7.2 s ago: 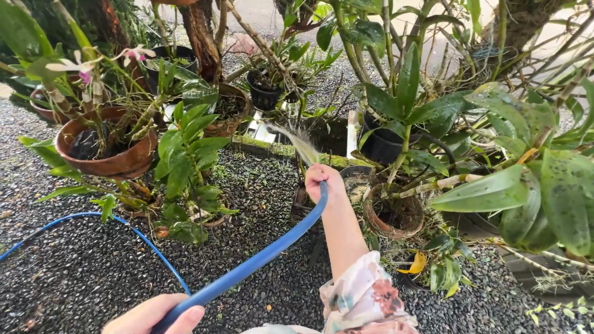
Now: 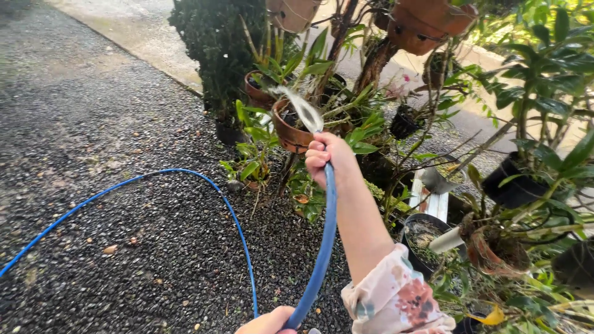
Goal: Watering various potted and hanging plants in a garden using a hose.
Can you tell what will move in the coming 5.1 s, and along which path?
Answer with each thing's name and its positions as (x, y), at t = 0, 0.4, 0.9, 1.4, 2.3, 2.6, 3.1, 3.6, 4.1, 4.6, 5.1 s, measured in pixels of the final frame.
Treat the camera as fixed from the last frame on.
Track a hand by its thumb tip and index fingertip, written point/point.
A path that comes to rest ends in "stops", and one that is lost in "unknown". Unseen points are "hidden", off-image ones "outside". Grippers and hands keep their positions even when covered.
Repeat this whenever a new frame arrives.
blue garden hose: (327, 246) (324, 243) (318, 247) (334, 253) (316, 286) (315, 290) (313, 293) (303, 284) (268, 278) (234, 279) (216, 275)
left hand: (293, 330)/(306, 323) (297, 328)/(301, 326) (287, 333)/(291, 332) outside outside outside outside outside outside outside outside
right hand: (315, 135)/(320, 142) (316, 131)/(320, 140) (313, 135)/(318, 145) (338, 151)/(343, 159) (308, 207)/(314, 211) (304, 210)/(312, 214) (299, 212)/(307, 216) (303, 205)/(305, 205) (274, 199)/(277, 201) (242, 202)/(237, 200) (230, 202)/(232, 195)

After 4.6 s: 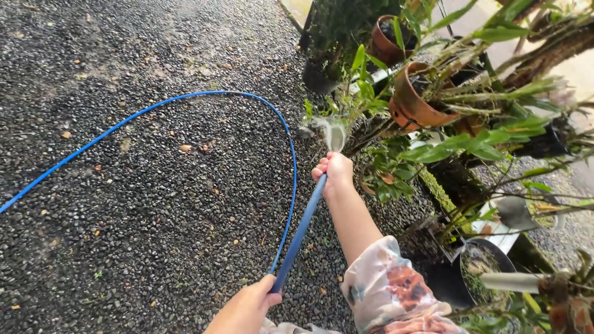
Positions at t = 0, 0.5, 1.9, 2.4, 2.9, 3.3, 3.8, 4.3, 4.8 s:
blue garden hose: (302, 229) (284, 217) (435, 311) outside outside outside outside outside outside
left hand: (275, 295)/(276, 300) (268, 275)/(269, 283) outside unknown
right hand: (330, 158)/(328, 155) (318, 153)/(321, 147) (462, 213)/(463, 223) (537, 246)/(533, 240) (481, 259)/(488, 275) (433, 277)/(442, 290) (442, 283)/(449, 293) stops

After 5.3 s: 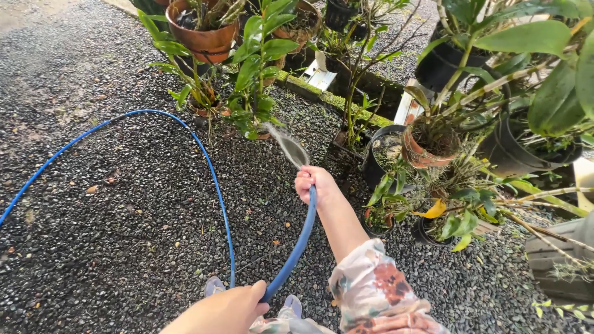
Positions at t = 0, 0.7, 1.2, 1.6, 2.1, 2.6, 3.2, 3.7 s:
blue garden hose: (301, 245) (319, 248) (347, 258) (344, 244) (319, 194) (302, 178) (290, 191) (283, 205)
left hand: (269, 308)/(252, 314) (281, 303)/(273, 299) (296, 314)/(299, 306) (292, 290)/(293, 284) (257, 230)/(268, 230) (239, 226)/(259, 216) (215, 220)/(230, 209) (205, 217)/(222, 210)
right hand: (303, 168)/(305, 172) (346, 185)/(342, 180) (376, 199)/(376, 196) (377, 190)/(375, 183) (364, 126)/(363, 120) (352, 80)/(346, 81) (353, 143)/(350, 149) (344, 177)/(343, 179)

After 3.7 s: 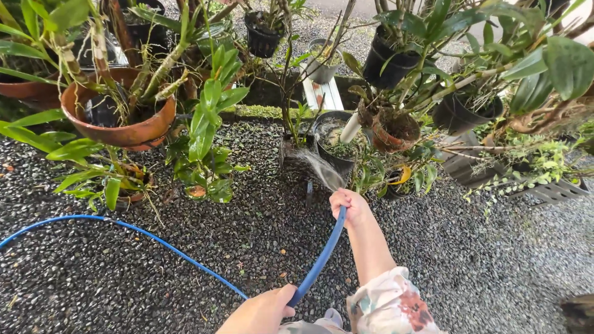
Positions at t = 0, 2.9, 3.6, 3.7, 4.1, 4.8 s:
blue garden hose: (326, 253) (448, 297) (345, 264) (341, 257) (337, 249) (338, 230)
left hand: (295, 329)/(296, 307) outside (306, 318)/(313, 299) (299, 311)/(308, 293) (288, 298)/(302, 286) (297, 282)/(308, 274)
right hand: (340, 189)/(344, 193) (461, 214)/(465, 223) (363, 197)/(365, 202) (358, 194)/(366, 201) (362, 186)/(355, 183) (357, 154)/(347, 148)

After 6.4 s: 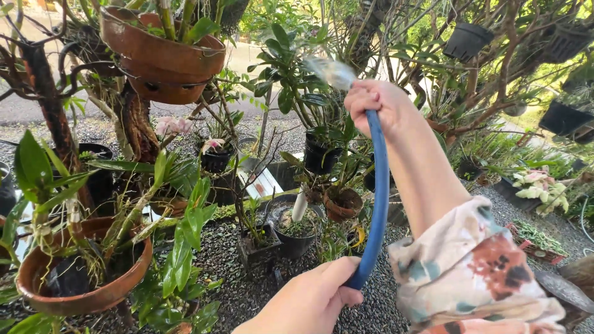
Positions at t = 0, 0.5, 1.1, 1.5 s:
blue garden hose: (381, 197) (402, 184) (473, 108) (527, 58)
left hand: (341, 295)/(365, 274) (354, 279)/(381, 265) (426, 203)/(440, 196) (463, 155)/(474, 138)
right hand: (353, 87)/(341, 85) (387, 74)/(382, 75) outside outside

